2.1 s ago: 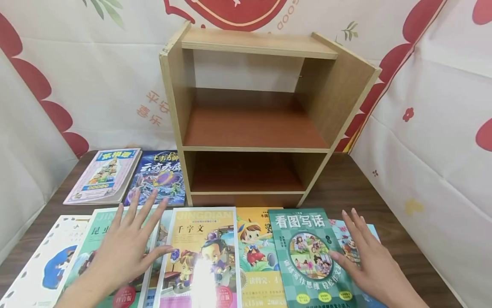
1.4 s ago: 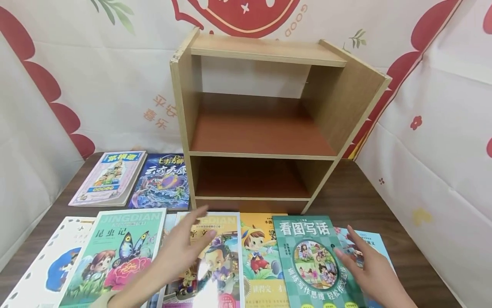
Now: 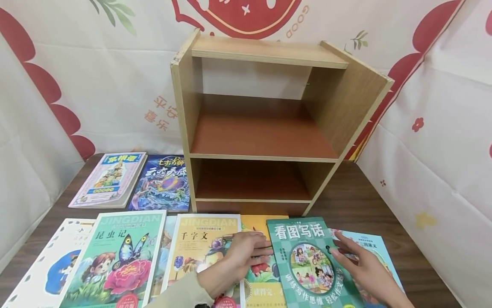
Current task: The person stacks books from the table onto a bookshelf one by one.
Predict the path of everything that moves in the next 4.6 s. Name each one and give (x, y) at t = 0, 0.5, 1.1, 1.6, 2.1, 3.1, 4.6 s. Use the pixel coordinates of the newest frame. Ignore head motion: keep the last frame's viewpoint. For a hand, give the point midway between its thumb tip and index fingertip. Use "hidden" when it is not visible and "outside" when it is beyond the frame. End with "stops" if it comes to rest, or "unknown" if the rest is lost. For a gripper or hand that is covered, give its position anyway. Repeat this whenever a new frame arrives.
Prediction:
dark green book with circular picture: (313, 273) (311, 274) (305, 286) (303, 278) (287, 235) (261, 198) (256, 189)
left hand: (272, 236) (276, 233) (282, 241) (274, 231) (246, 201) (220, 189) (220, 189)
right hand: (340, 240) (334, 242) (323, 242) (337, 254) unknown

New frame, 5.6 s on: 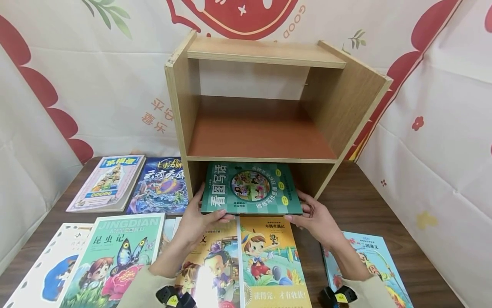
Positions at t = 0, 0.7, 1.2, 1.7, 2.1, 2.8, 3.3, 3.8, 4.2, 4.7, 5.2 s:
dark green book with circular picture: (251, 187) (251, 183) (251, 181) (251, 179) (251, 178) stops
left hand: (221, 196) (218, 200) (216, 201) (217, 200) (218, 202) (215, 197) (216, 196) (216, 198) (203, 201) (187, 220) (188, 242)
right hand: (299, 201) (304, 202) (306, 204) (305, 202) (304, 203) (302, 201) (302, 200) (301, 201) (284, 215) (263, 234) (249, 243)

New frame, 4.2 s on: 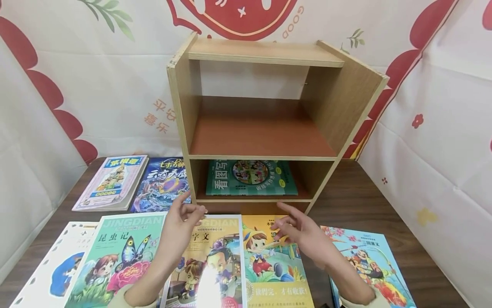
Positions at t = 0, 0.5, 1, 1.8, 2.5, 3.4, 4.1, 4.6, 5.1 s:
white-bordered yellow and purple book (千字文): (208, 270) (208, 270) (207, 270) (208, 269) (209, 267) (215, 274) (227, 249) (232, 243) (241, 235)
left hand: (205, 199) (190, 218) (191, 239) (193, 239) (190, 224) (197, 232) (191, 216) stops
right hand: (285, 212) (264, 231) (251, 240) (251, 243) (253, 242) (254, 244) (279, 240) (294, 234) (308, 227)

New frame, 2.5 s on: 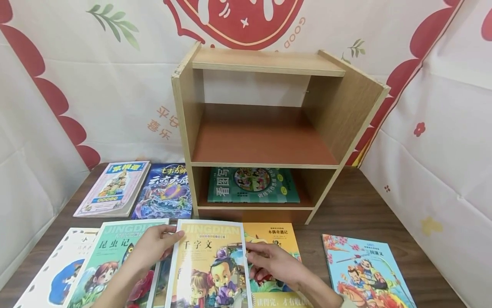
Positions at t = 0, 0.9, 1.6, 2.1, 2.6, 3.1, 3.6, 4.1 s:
white-bordered yellow and purple book (千字文): (210, 275) (216, 282) (229, 257) (233, 250) (243, 243) (248, 223) (255, 210) (256, 205)
left hand: (191, 230) (198, 238) (192, 222) (195, 217) (195, 219) (203, 220) (215, 208) (224, 205)
right hand: (254, 250) (255, 252) (281, 247) (296, 241) (311, 235) (313, 221) (312, 218) (310, 211)

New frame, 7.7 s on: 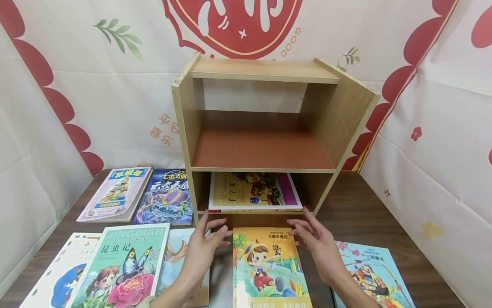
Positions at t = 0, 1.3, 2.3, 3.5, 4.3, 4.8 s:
orange-yellow Pinocchio book: (270, 276) (270, 276) (270, 276) (270, 276) (268, 279) (263, 292)
left hand: (223, 215) (223, 211) (221, 208) (233, 238) (241, 237) (250, 254)
right hand: (308, 213) (305, 211) (303, 212) (310, 238) (303, 240) (294, 247)

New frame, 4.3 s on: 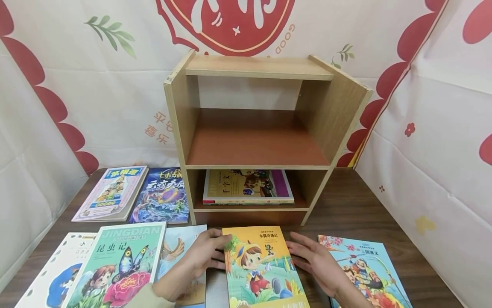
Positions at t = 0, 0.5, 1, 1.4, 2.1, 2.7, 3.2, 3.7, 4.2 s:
orange-yellow Pinocchio book: (264, 275) (259, 288) (259, 281) (260, 273) (255, 249) (261, 212) (259, 187) (258, 177) (256, 164)
left hand: (237, 235) (246, 251) (238, 243) (227, 240) (210, 220) (206, 195) (208, 181) (218, 178) (220, 171)
right hand: (299, 236) (289, 243) (290, 254) (297, 253) (320, 242) (329, 226) (334, 209) (333, 194) (326, 179)

